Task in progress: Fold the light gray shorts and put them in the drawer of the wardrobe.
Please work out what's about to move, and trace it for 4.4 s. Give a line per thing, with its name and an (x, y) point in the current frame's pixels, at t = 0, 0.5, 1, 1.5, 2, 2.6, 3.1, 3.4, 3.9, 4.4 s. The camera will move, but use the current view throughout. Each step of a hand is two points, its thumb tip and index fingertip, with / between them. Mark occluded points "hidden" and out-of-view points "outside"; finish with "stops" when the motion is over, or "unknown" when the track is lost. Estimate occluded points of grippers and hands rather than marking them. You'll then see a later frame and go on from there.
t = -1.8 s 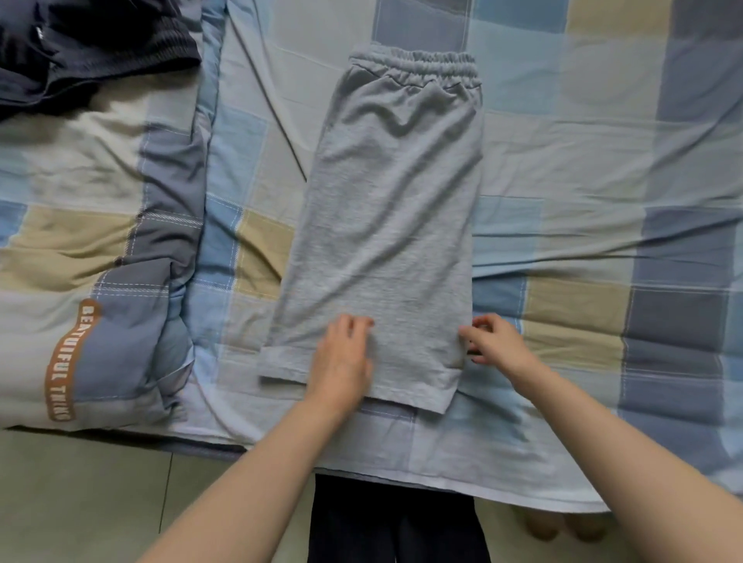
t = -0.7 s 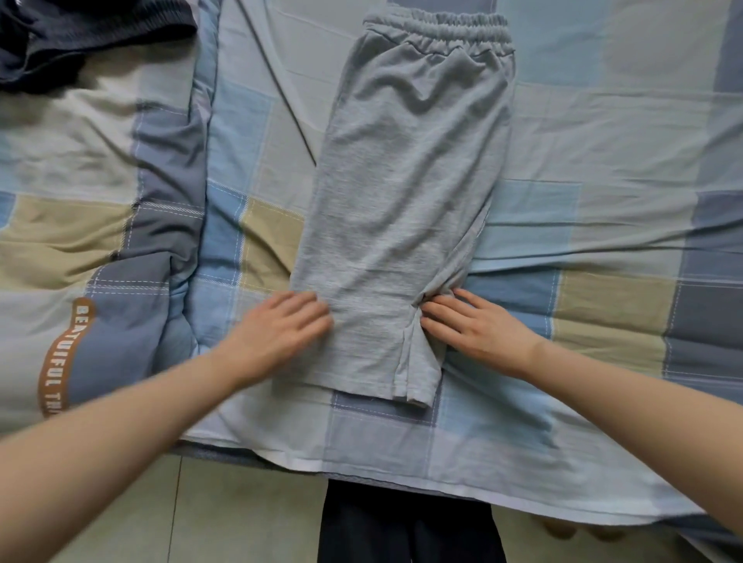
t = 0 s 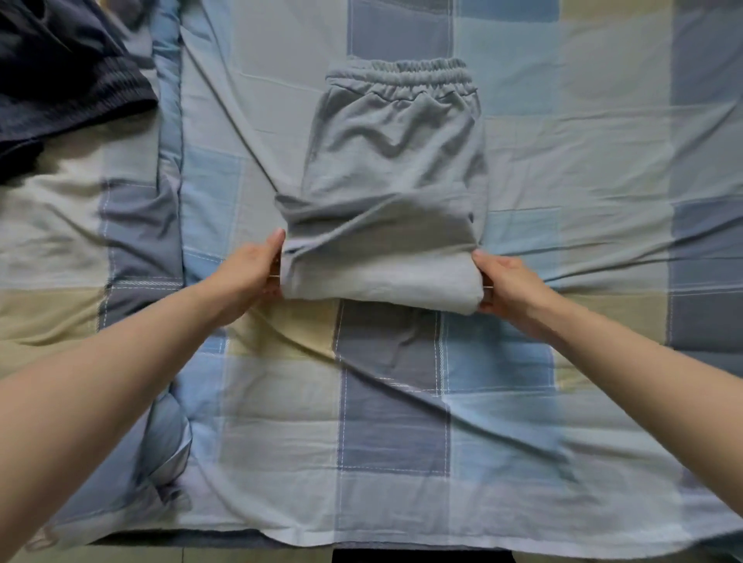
light gray shorts: (389, 203) (402, 228) (401, 234) (402, 234) (429, 341) (413, 325) (420, 346) (504, 425) hidden hidden
left hand: (283, 240)/(294, 267) (324, 332)/(317, 331) (274, 294)/(325, 266) (325, 286)/(364, 266) (342, 383)/(381, 357) (321, 341)/(327, 344) (325, 349)/(318, 348) (365, 390)/(352, 383) unknown
right hand: (471, 252)/(459, 270) (487, 291)/(476, 313) (514, 296)/(460, 274) (485, 273)/(443, 271) (509, 371)/(468, 359) (499, 306)/(495, 322) (485, 323)/(508, 282) (583, 384)/(603, 332) unknown

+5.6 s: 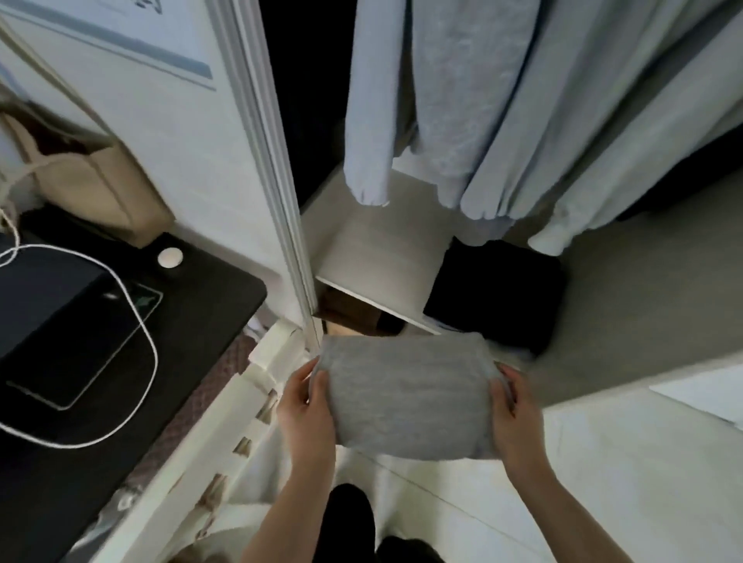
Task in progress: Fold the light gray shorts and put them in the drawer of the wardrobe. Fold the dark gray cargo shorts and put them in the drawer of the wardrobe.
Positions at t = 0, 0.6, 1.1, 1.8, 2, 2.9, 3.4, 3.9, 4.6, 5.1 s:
light gray shorts: (409, 396) (494, 286) (501, 292) (501, 297) (501, 296) (501, 296) hidden hidden hidden hidden
left hand: (318, 371)/(322, 359) (440, 251)/(445, 246) (452, 293)/(479, 270) (441, 318)/(468, 290) (446, 323)/(462, 306) outside outside unknown
right hand: (495, 379)/(493, 363) (589, 284)/(596, 274) (535, 320)/(539, 284) (529, 345)/(528, 303) (512, 358)/(517, 320) outside outside unknown

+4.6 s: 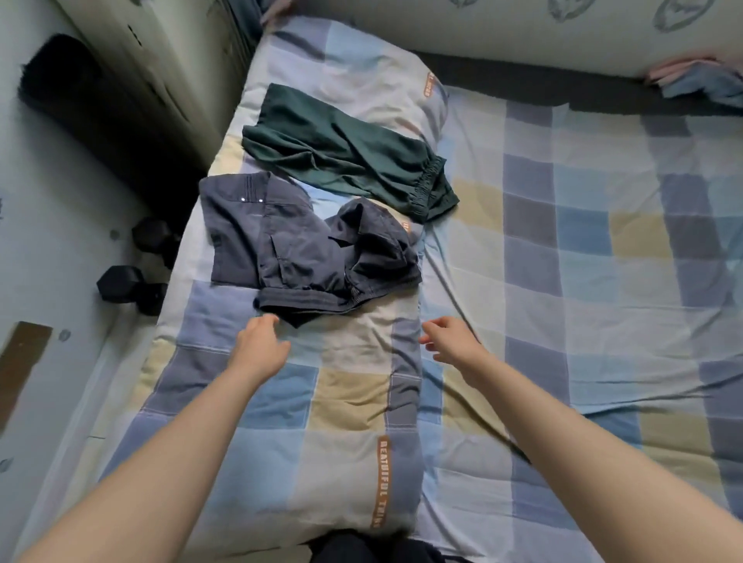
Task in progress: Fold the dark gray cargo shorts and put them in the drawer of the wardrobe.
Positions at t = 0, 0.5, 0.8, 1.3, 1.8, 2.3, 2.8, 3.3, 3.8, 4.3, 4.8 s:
dark gray cargo shorts: (308, 250) (308, 251) (309, 254) (316, 285) (410, 440) outside outside outside outside outside outside
left hand: (282, 342)/(271, 320) (277, 293)/(255, 293) (286, 297)/(277, 298) (324, 364)/(298, 362) (382, 466)/(458, 425) outside unknown
right hand: (426, 325)/(423, 333) (378, 294)/(378, 302) (346, 299)/(345, 306) (359, 306)/(370, 293) (487, 562)/(421, 477) unknown

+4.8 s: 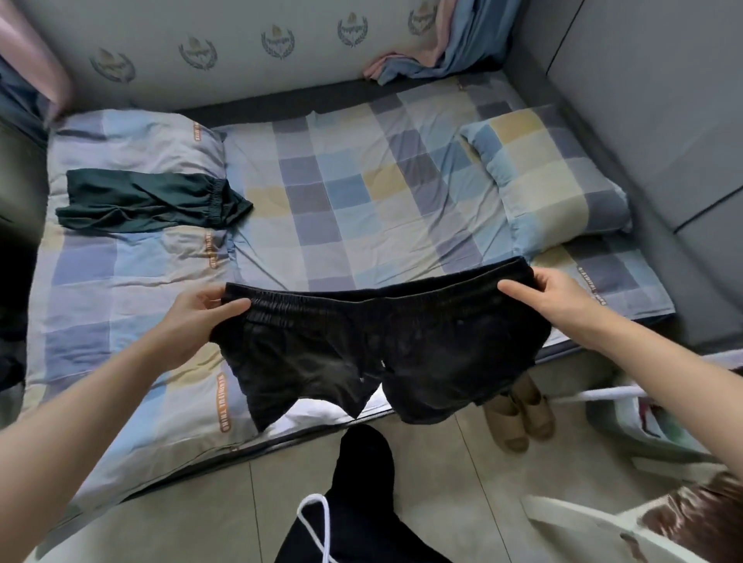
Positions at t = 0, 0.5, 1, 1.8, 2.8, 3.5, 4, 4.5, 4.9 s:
dark gray cargo shorts: (377, 342) (373, 320) (370, 313) (361, 281) (350, 280) (349, 292) (349, 289) (349, 284) (348, 289)
left hand: (245, 303)/(253, 299) (289, 287)/(291, 284) (292, 263)/(291, 263) (288, 242)/(271, 229) (261, 354)/(255, 346) (379, 339)/(384, 320) (415, 314)/(410, 314) (417, 307)/(417, 307) (401, 310)/(404, 312)
right hand: (500, 284)/(496, 289) (441, 270)/(446, 272) (426, 236)/(425, 236) (389, 203)/(397, 199) (371, 355)/(369, 356) (444, 306)/(462, 297) (449, 308)/(448, 299) (428, 266)/(425, 268) (393, 235)/(396, 236)

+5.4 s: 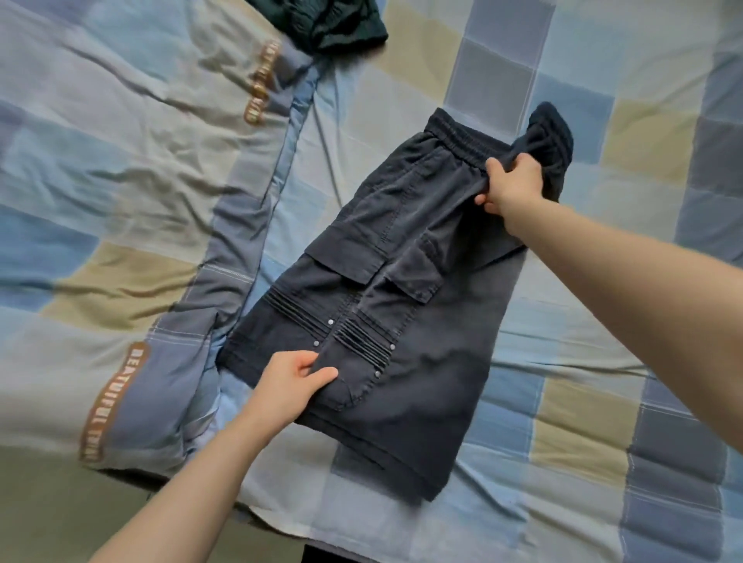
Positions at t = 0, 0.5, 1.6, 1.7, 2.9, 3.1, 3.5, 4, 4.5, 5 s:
dark gray cargo shorts: (406, 302) (373, 287) (406, 284) (426, 300) (428, 315) (423, 315) (421, 312) (417, 312) (419, 309) (441, 249)
left hand: (333, 373)/(332, 385) (238, 323)/(238, 328) (275, 379)/(281, 364) (294, 420)/(304, 404) (542, 432)/(506, 389) (502, 410)/(484, 398) (447, 414)/(441, 425) (349, 395)/(374, 392) (338, 368)/(372, 376) (361, 302)/(358, 306)
right hand: (497, 155)/(502, 168) (411, 126)/(414, 140) (456, 390)/(458, 379) (504, 404)/(504, 395) (523, 366)/(530, 373) (490, 361)/(503, 367) (484, 375)/(464, 362) (490, 384)/(453, 377) (477, 404)/(432, 389) (482, 327)/(470, 336)

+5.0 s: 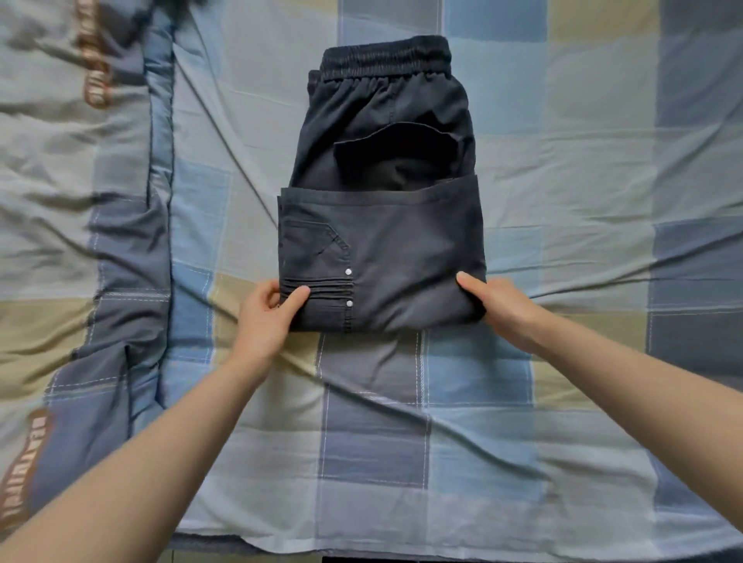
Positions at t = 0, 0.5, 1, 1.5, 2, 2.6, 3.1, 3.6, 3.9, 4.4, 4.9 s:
dark gray cargo shorts: (383, 197) (387, 225) (385, 222) (392, 238) (405, 260) (398, 244) (391, 241) (431, 303) (544, 426) hidden hidden
left hand: (304, 286)/(303, 291) (273, 327)/(260, 298) (301, 287)/(345, 293) (305, 301)/(348, 301) (310, 311)/(316, 313) (315, 294)/(312, 308) (338, 253)/(293, 237) (356, 308)/(324, 273) (405, 431)/(355, 361) unknown
right hand: (453, 278)/(444, 291) (532, 282)/(524, 264) (500, 283)/(436, 288) (481, 287)/(434, 302) (505, 272)/(488, 269) (498, 245)/(500, 258) (453, 240)/(490, 194) (519, 285)/(532, 229) (712, 404)/(730, 318) unknown

